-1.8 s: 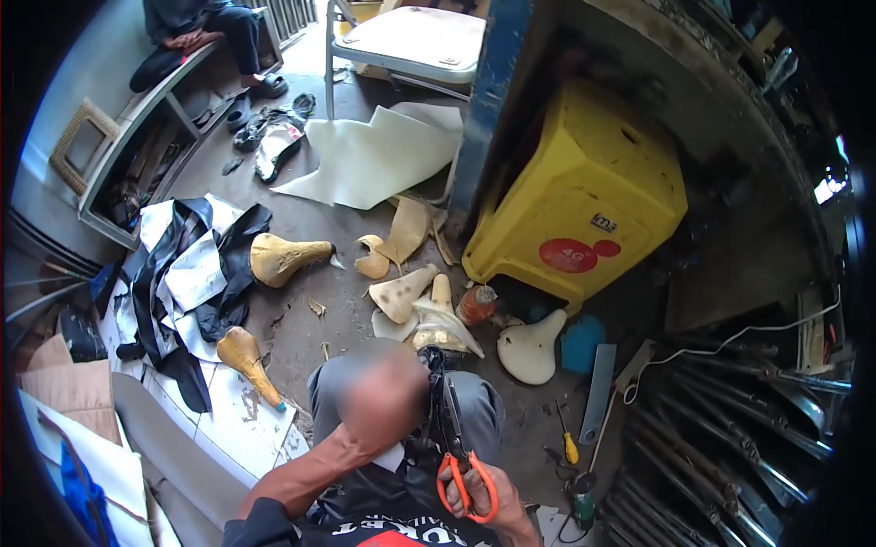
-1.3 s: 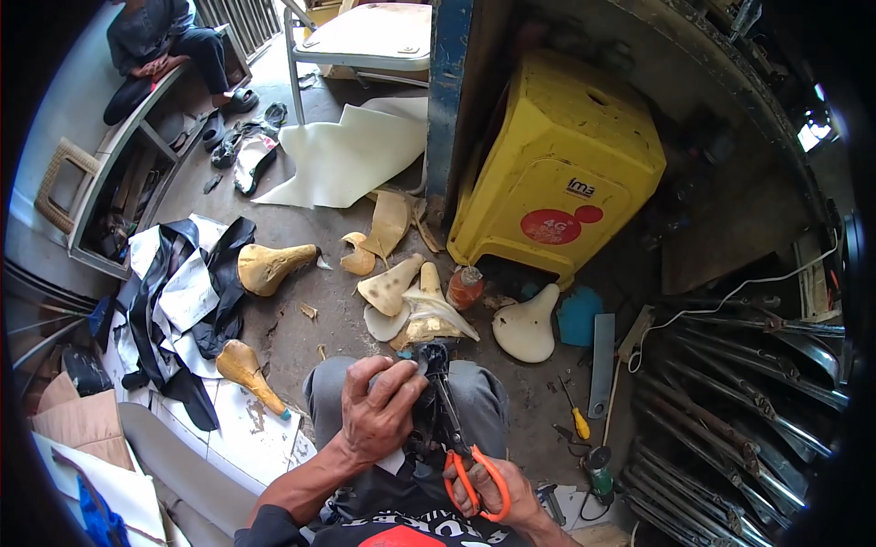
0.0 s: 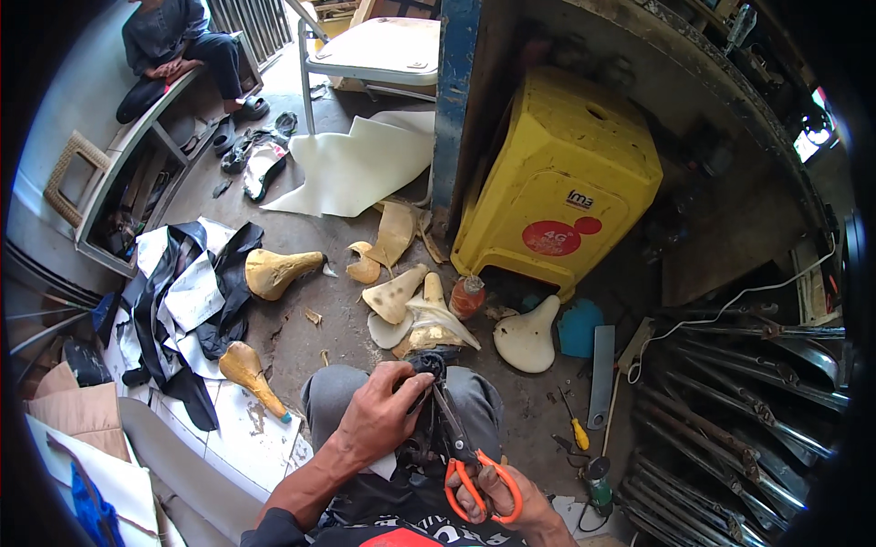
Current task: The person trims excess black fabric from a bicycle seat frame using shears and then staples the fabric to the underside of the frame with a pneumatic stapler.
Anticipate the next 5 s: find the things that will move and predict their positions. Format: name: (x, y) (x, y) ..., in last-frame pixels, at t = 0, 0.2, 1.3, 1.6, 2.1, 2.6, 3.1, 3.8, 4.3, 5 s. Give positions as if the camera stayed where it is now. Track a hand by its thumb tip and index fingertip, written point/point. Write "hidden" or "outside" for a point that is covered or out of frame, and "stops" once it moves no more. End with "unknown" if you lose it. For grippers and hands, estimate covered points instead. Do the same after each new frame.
orange-handled shears: (465, 453) (464, 446) (468, 449) (465, 447) (481, 462) (492, 465) (492, 474) (496, 483) (544, 485) (550, 431)
bicycle seat covered in black fabric: (419, 421) (419, 419) (424, 420) (424, 423) (438, 434) (443, 439) (439, 448) (422, 447) (424, 446) (416, 415)
left hand: (425, 397)/(427, 380) (414, 396)/(423, 381) (429, 394)/(435, 382) (429, 393)/(433, 384) (449, 400)/(452, 389) (450, 415)/(459, 402) (448, 420)/(458, 410) (451, 444)/(467, 425) (456, 447)/(466, 427) (446, 430)/(462, 419)
right hand: (493, 463)/(449, 483) (482, 465)/(447, 474) (497, 465)/(450, 478) (476, 461)/(451, 472) (510, 475)/(464, 490) (520, 476)/(475, 495) (514, 487)/(476, 500) (524, 495)/(481, 509) (524, 515)/(525, 507) (559, 447)/(579, 420)

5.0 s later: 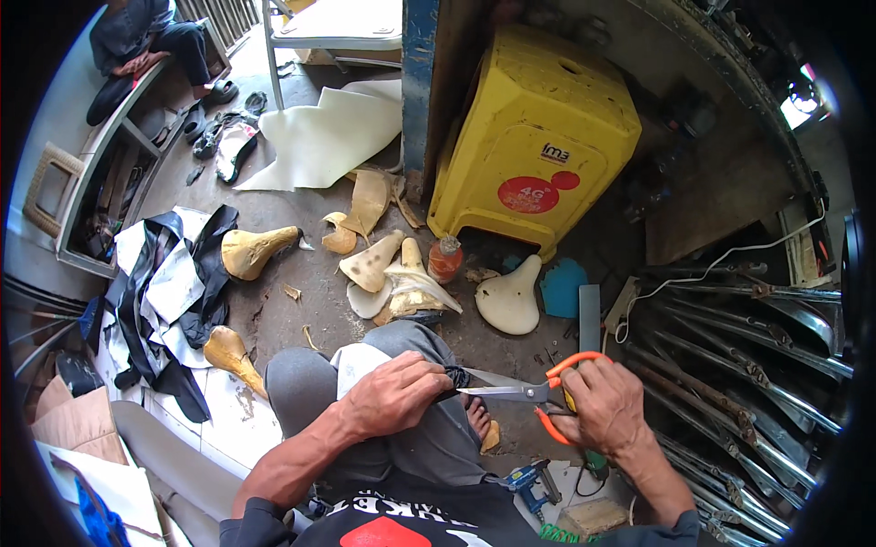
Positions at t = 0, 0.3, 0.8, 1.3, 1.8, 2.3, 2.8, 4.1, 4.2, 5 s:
orange-handled shears: (538, 392) (529, 378) (502, 370) (494, 371) (538, 364) (495, 458) (472, 460) (471, 458) (471, 459) (489, 460)
bicycle seat covered in black fabric: (397, 383) (396, 382) (398, 383) (399, 390) (406, 398) (407, 385) (403, 387) (403, 396) stops
left hand: (430, 396)/(445, 383) (433, 392)/(444, 383) (434, 395)/(444, 387) (429, 396)/(439, 394) (370, 356)/(347, 333) (433, 397)/(448, 377) (440, 386)/(442, 375) (435, 406)/(440, 397) (434, 406)/(438, 395) (433, 423)/(437, 413)
right hand: (548, 409)/(568, 380) (553, 386)/(555, 358) (522, 361)/(520, 345) (516, 361)/(517, 348) (543, 386)/(559, 362) (478, 487)/(482, 487) (470, 473)/(453, 493) (452, 476)/(464, 496) (452, 476)/(463, 495) (478, 473)/(494, 495)

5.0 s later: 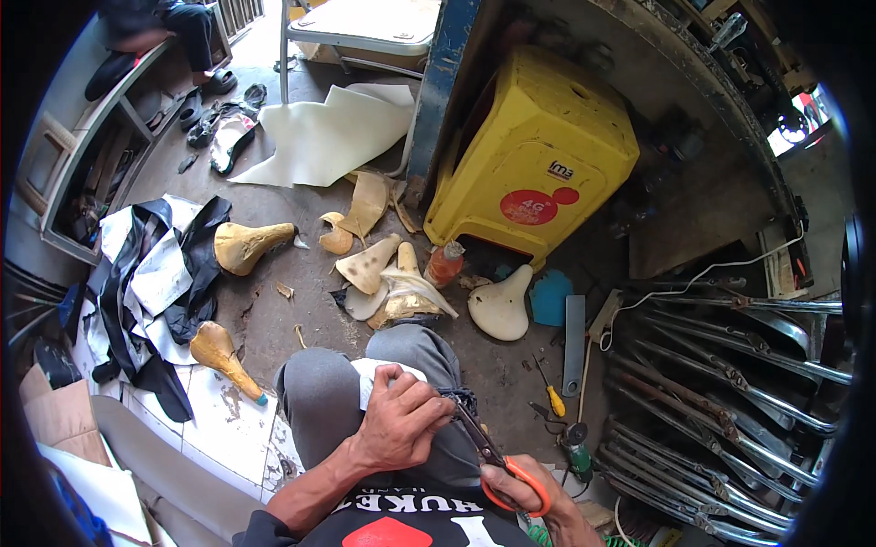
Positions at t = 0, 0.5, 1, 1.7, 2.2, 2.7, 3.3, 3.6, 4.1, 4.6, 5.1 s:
orange-handled shears: (493, 457) (497, 463) (520, 455) (529, 470) (530, 445) (529, 430) (525, 425) (527, 436) (526, 430) (526, 438) (561, 429)
bicycle seat covered in black fabric: (411, 399) (409, 399) (416, 403) (427, 415) (428, 408) (426, 412) (425, 412) (426, 414) (423, 415) (428, 411) (440, 411)
left hand: (441, 421)/(447, 410) (436, 417)/(437, 407) (444, 425)/(449, 416) (449, 441)/(467, 426) (460, 436)/(468, 421) (467, 430)/(475, 419) (464, 434)/(469, 429) (458, 438)/(462, 434) (453, 441)/(463, 439) (455, 448)/(461, 448) (440, 454)/(425, 439)
right hand: (484, 469)/(497, 491) (497, 477)/(497, 500) (511, 466)/(535, 485) (518, 491)/(531, 487) (523, 461)/(544, 461) (527, 449)/(544, 448) (520, 442)/(543, 439) (521, 452)/(543, 450) (520, 448)/(548, 445) (518, 457)/(541, 453) (537, 453)/(556, 429)

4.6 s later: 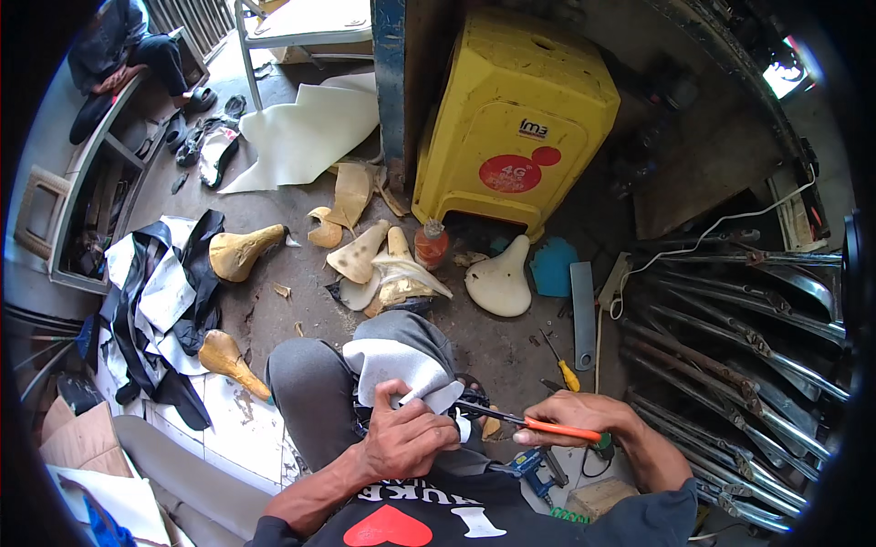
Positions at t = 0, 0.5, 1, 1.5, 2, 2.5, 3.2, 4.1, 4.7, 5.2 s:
orange-handled shears: (526, 423) (561, 411) (508, 374) (531, 452) (512, 441) (540, 426) (489, 411) (470, 456) (472, 450) (477, 435)
bicycle seat covered in black fabric: (415, 399) (422, 399) (414, 400) (414, 398) (411, 398) (412, 397) (406, 387) (404, 377) (409, 382) (414, 386)
left hand: (446, 436)/(450, 436) (424, 444)/(407, 429) (432, 443)/(422, 426) (434, 435)/(440, 429) (436, 446)/(440, 437) (406, 441)/(396, 441) (405, 388)/(408, 370) (439, 372)/(429, 369) (441, 379)/(434, 377) (447, 391)/(437, 390)
right hand: (516, 443)/(545, 438) (535, 439)/(557, 412) (460, 400)/(471, 394) (522, 464)/(529, 449) (501, 463)/(520, 451) (507, 461)/(529, 441) (452, 433)/(468, 421) (452, 469)/(457, 484) (463, 450)/(466, 489) (456, 439)/(473, 473)

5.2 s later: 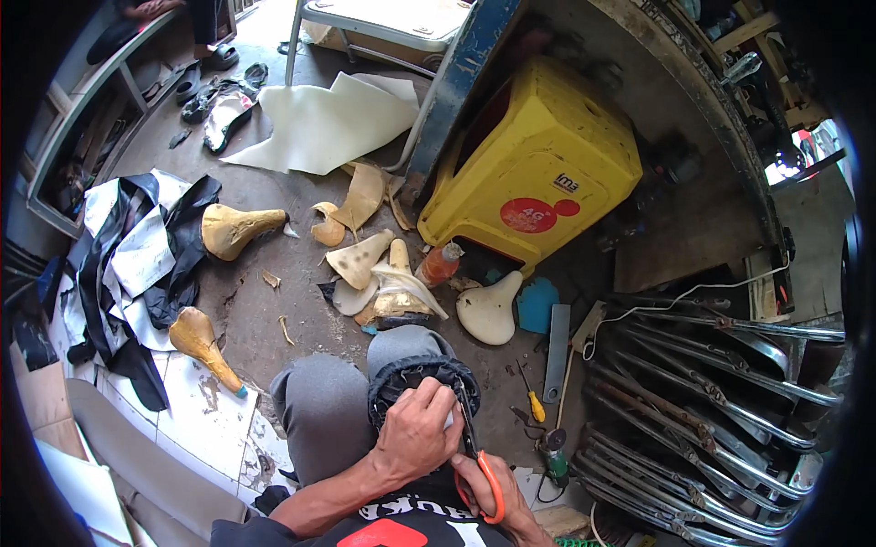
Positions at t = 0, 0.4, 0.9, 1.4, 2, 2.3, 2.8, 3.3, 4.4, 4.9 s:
orange-handled shears: (474, 451) (469, 455) (471, 465) (518, 469) (495, 366) (509, 388) (526, 431) (508, 420) (514, 439) (508, 456)
bicycle seat covered in black fabric: (423, 401) (421, 403) (423, 404) (389, 383) (418, 397) (424, 391) (432, 404) (430, 414) stops
left hand: (454, 407)/(447, 406) (451, 412)/(444, 411) (451, 413)/(446, 413) (421, 402)/(425, 388) (445, 453)/(437, 446) (464, 438)/(457, 411) (450, 439)/(447, 427) (451, 447)/(452, 437) (480, 448)/(467, 434) (494, 444)/(482, 432)
right hand: (456, 454)/(466, 487) (455, 472)/(461, 486) (448, 482)/(455, 486) (485, 484)/(483, 501) (456, 384)/(469, 391) (465, 388)/(475, 397) (519, 440)/(533, 422) (519, 424)/(514, 403) (520, 448)/(526, 423) (515, 465)/(527, 444)

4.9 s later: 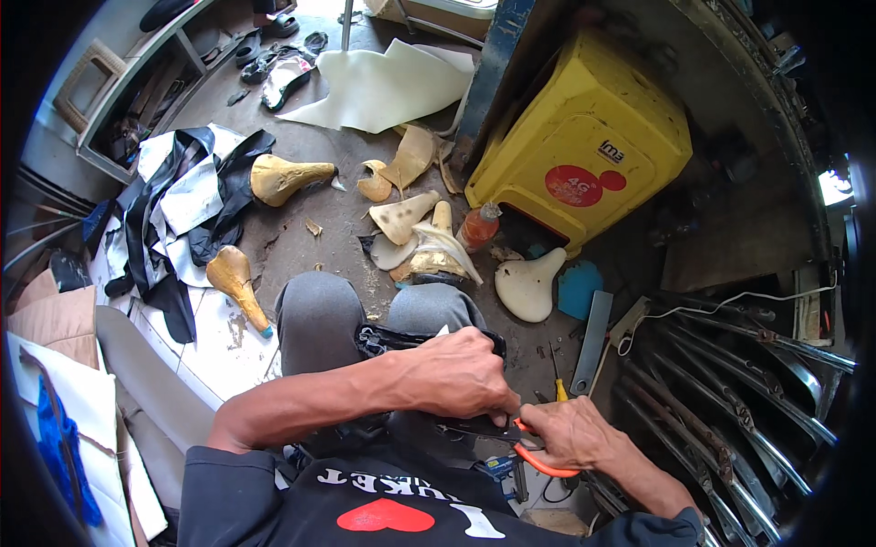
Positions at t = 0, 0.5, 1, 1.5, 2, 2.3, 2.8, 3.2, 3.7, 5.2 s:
orange-handled shears: (516, 436) (511, 445) (514, 446) (534, 445) (517, 443) (516, 443) (538, 445) (529, 439) (526, 440) (526, 382)
left hand: (501, 416)/(491, 400) (517, 412)/(518, 397) (512, 412)/(532, 403) (516, 405)/(520, 395) (527, 410)/(541, 397) (517, 410)/(544, 402) (524, 419)/(538, 407) (514, 413)/(533, 402) (516, 408)/(532, 391) (466, 370)/(496, 347)
right hand: (521, 448)/(539, 428) (511, 460)/(526, 437) (514, 461)/(537, 443) (537, 460)/(559, 443) (516, 455)/(536, 442) (513, 456)/(534, 445) (539, 453)/(557, 436) (532, 447)/(554, 433) (527, 448)/(546, 437) (485, 390)/(492, 379)

